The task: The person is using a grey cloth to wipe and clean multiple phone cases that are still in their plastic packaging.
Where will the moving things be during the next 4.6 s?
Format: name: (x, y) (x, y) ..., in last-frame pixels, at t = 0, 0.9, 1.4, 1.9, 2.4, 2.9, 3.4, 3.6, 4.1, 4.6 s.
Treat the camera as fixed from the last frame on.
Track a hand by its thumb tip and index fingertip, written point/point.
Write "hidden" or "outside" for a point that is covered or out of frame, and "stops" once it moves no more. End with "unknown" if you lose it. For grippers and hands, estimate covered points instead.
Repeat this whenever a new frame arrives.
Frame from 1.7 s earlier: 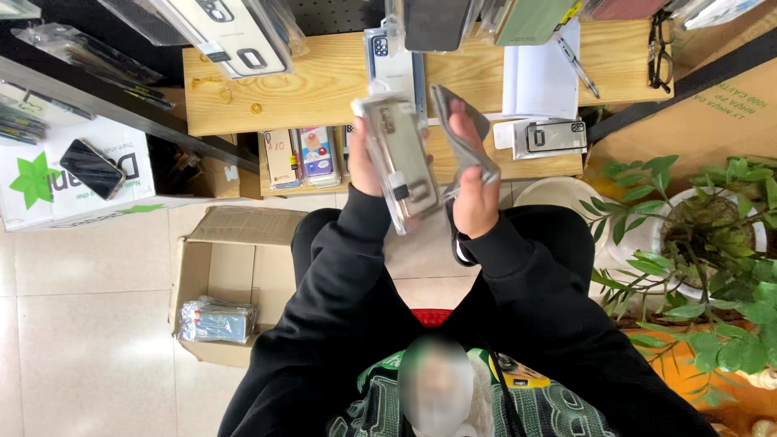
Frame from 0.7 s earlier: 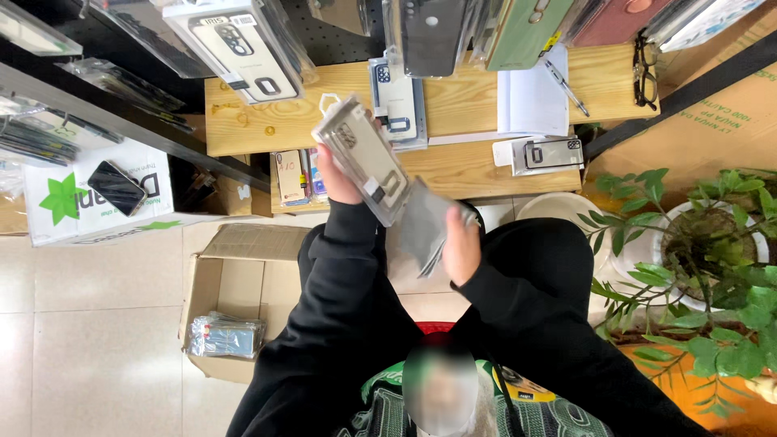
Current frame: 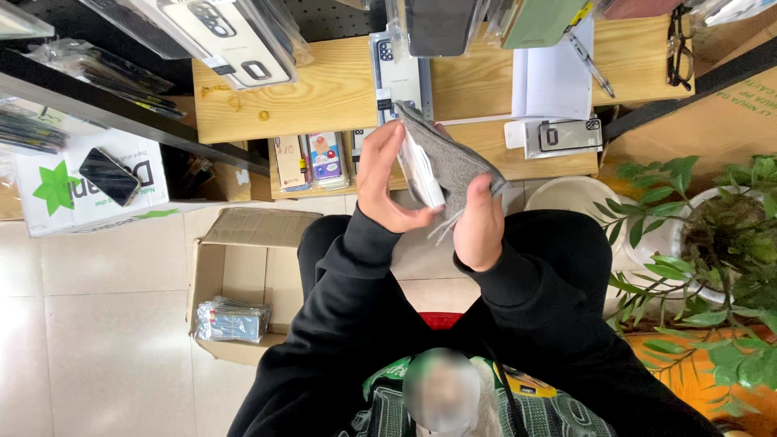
grey cloth: (454, 164) (453, 163) (480, 152) (465, 140) (449, 183) (444, 198) (446, 189) (466, 177) (470, 162) (470, 160)
packaged gold-trim phone case: (419, 168) (408, 149) (405, 147) (437, 185) (417, 168) (407, 158) (400, 152) (408, 154) (438, 204) (436, 211)
left hand: (446, 209)/(400, 126) (435, 177)/(390, 117) (433, 181)/(385, 108) (448, 228)/(440, 143) (439, 207)/(409, 132) (429, 199)/(394, 122) (427, 184)/(384, 118) (431, 195)/(395, 118) (414, 211)/(453, 162) (411, 207)/(454, 169)
right hand: (490, 180)/(488, 154) (485, 161)/(435, 131) (518, 118)/(509, 124) (468, 170)/(454, 139) (451, 210)/(435, 176) (450, 224)/(428, 197) (451, 213)/(432, 188) (495, 165)/(480, 158) (479, 173)/(457, 145) (476, 176)/(454, 150)

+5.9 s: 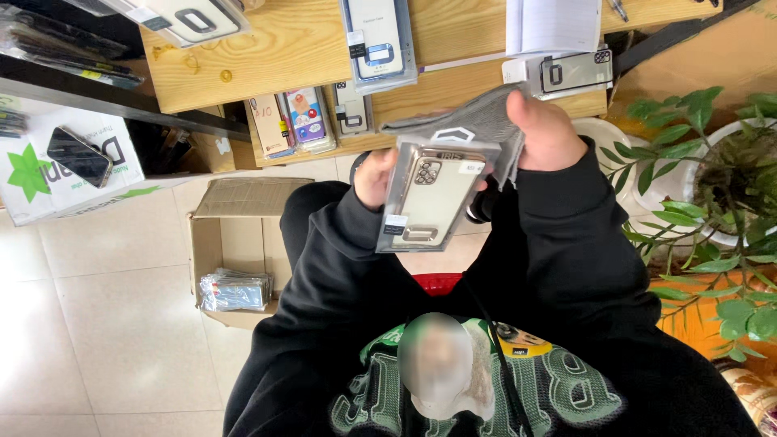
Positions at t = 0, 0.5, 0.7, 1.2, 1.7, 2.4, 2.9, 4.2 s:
grey cloth: (471, 121) (466, 120) (479, 112) (474, 77) (461, 87) (462, 84) (456, 93) (470, 53)
packaged gold-trim phone case: (433, 194) (439, 198) (426, 184) (419, 117) (410, 122) (415, 121) (369, 93) (421, 122)
left hand: (395, 151)/(467, 133) (406, 156)/(464, 156) (383, 142)/(426, 144) (459, 151)/(401, 75) (455, 135)/(403, 78) (459, 138)/(411, 84) (416, 101)/(340, 55) (384, 106)/(422, 83)
right hand: (514, 114)/(509, 126) (491, 115)/(438, 132) (500, 107)/(469, 110) (526, 51)/(467, 30) (497, 65)/(438, 49) (477, 74)/(435, 48) (497, 63)/(474, 56) (458, 82)/(468, 43)

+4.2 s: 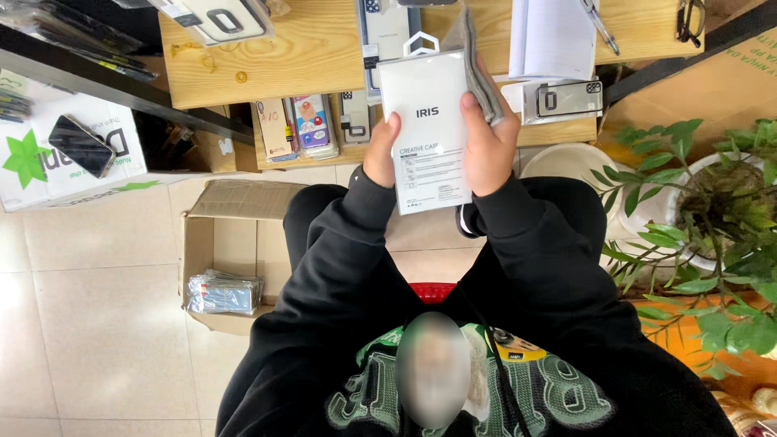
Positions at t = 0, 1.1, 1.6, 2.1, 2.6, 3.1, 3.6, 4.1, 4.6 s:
grey cloth: (477, 70) (434, 103) (392, 162) (391, 163) (509, 101) (517, 94) (498, 92) (417, 123) (379, 191)
packaged gold-trim phone case: (427, 131) (431, 146) (386, 117) (373, 106) (377, 114) (376, 116) (397, 122) (418, 138) (357, 102)
left hand: (394, 113)/(429, 95) (405, 129)/(434, 117) (333, 98)/(401, 74) (320, 91)/(392, 65) (328, 88)/(394, 69) (326, 91)/(394, 70) (361, 96)/(409, 79) (385, 112)/(422, 95) (305, 83)/(367, 58)
right hand: (466, 95)/(475, 61) (404, 183)/(398, 94) (365, 237)/(354, 172) (395, 201)/(379, 163) (619, 90)/(545, 37) (614, 86)/(522, 40) (528, 88)/(516, 79) (398, 178)/(385, 120) (400, 227)/(382, 196)

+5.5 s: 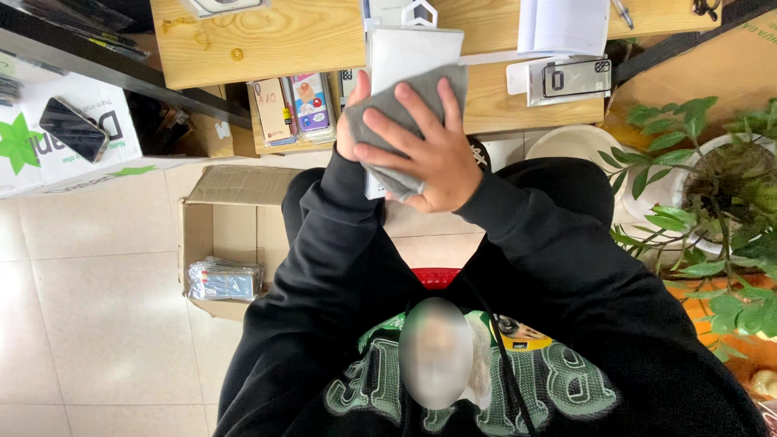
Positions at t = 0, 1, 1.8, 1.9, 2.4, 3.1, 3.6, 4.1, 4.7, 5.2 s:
grey cloth: (403, 127) (490, 82) (432, 121) (396, 130) (438, 111) (424, 114) (478, 80) (473, 93) (474, 95) (519, 54)
packaged gold-trim phone case: (410, 107) (436, 113) (350, 86) (350, 85) (347, 92) (340, 88) (355, 89) (407, 73) (409, 74) (431, 116)
left hand: (359, 78)/(430, 89) (415, 100)/(440, 51) (293, 74)/(326, 59) (319, 83)/(333, 70) (282, 83)/(322, 59) (277, 79)/(315, 56) (286, 67)/(389, 29) (381, 79)/(347, 26) (362, 66)/(408, 56) (375, 111)/(410, 114)
right hand: (379, 190)/(355, 149) (516, 93)/(499, 54) (421, 173)/(419, 110) (387, 193)/(378, 132) (440, 128)/(434, 83) (428, 124)/(416, 89) (511, 58)/(517, 73) (483, 60)/(479, 64) (488, 67)/(478, 68) (546, 62)/(539, 51)

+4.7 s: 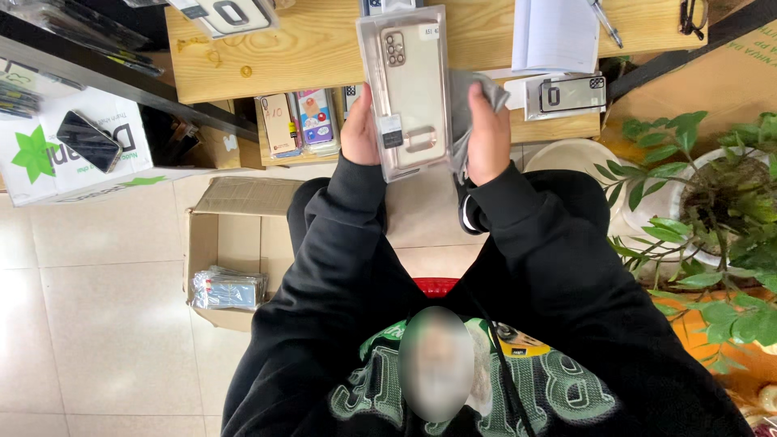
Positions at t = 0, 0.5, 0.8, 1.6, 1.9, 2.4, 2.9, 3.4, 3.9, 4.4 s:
grey cloth: (471, 112) (512, 74) (443, 81) (399, 226) (392, 202) (404, 184) (440, 119) (489, 110) (484, 109) (507, 80)
packaged gold-trim phone case: (407, 93) (427, 132) (417, 144) (378, 73) (394, 31) (398, 28) (385, 26) stops
packaged black-trim phone case: (350, 100) (350, 100) (350, 100) (350, 100) (350, 100) (350, 100) (350, 100) (350, 100) (360, 88) (406, 120)
left hand: (363, 85)/(407, 77) (376, 127)/(409, 130) (418, 129)/(452, 114) (357, 61)/(378, 51) (369, 26)/(370, 17) (424, 91)/(400, 27) (421, 100)/(418, 117) (390, 135)/(367, 118) (382, 134)/(345, 111) (422, 133)/(398, 131)
right hand: (484, 87)/(474, 87) (537, 82)/(531, 71) (438, 152)/(436, 74) (393, 207)/(420, 216) (387, 202)/(416, 209) (401, 172)/(420, 188) (466, 87)/(448, 81) (519, 82)/(515, 74) (501, 84)/(496, 92) (537, 50)/(530, 60)

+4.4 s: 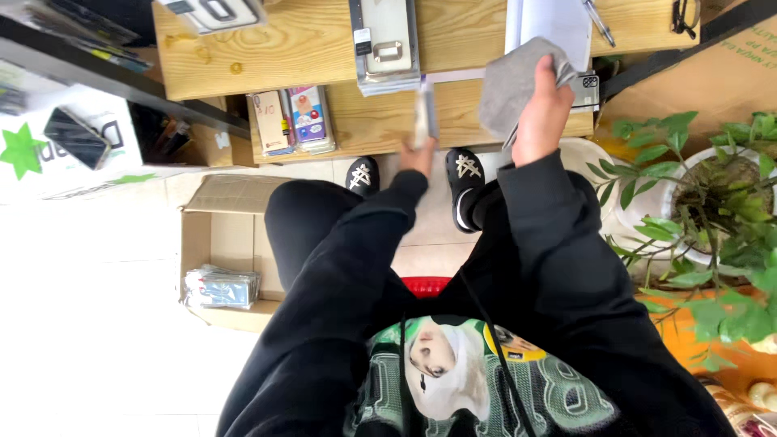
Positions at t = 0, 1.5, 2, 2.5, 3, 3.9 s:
grey cloth: (520, 87) (520, 57) (482, 91) (441, 126) (518, 104) (463, 135)
packaged black-trim phone case: (424, 113) (441, 52) (474, 49) (382, 51) (462, 34) (458, 74)
left hand: (432, 137)/(407, 134) (391, 87)/(422, 75) (411, 95)/(439, 84) (330, 78)/(358, 54) (381, 79)/(415, 55) (375, 86)/(401, 66)
right hand: (550, 59)/(542, 70) (544, 71)/(544, 50) (476, 155)/(474, 102) (452, 151)/(438, 112) (555, 93)/(558, 98) (450, 147)/(451, 119)

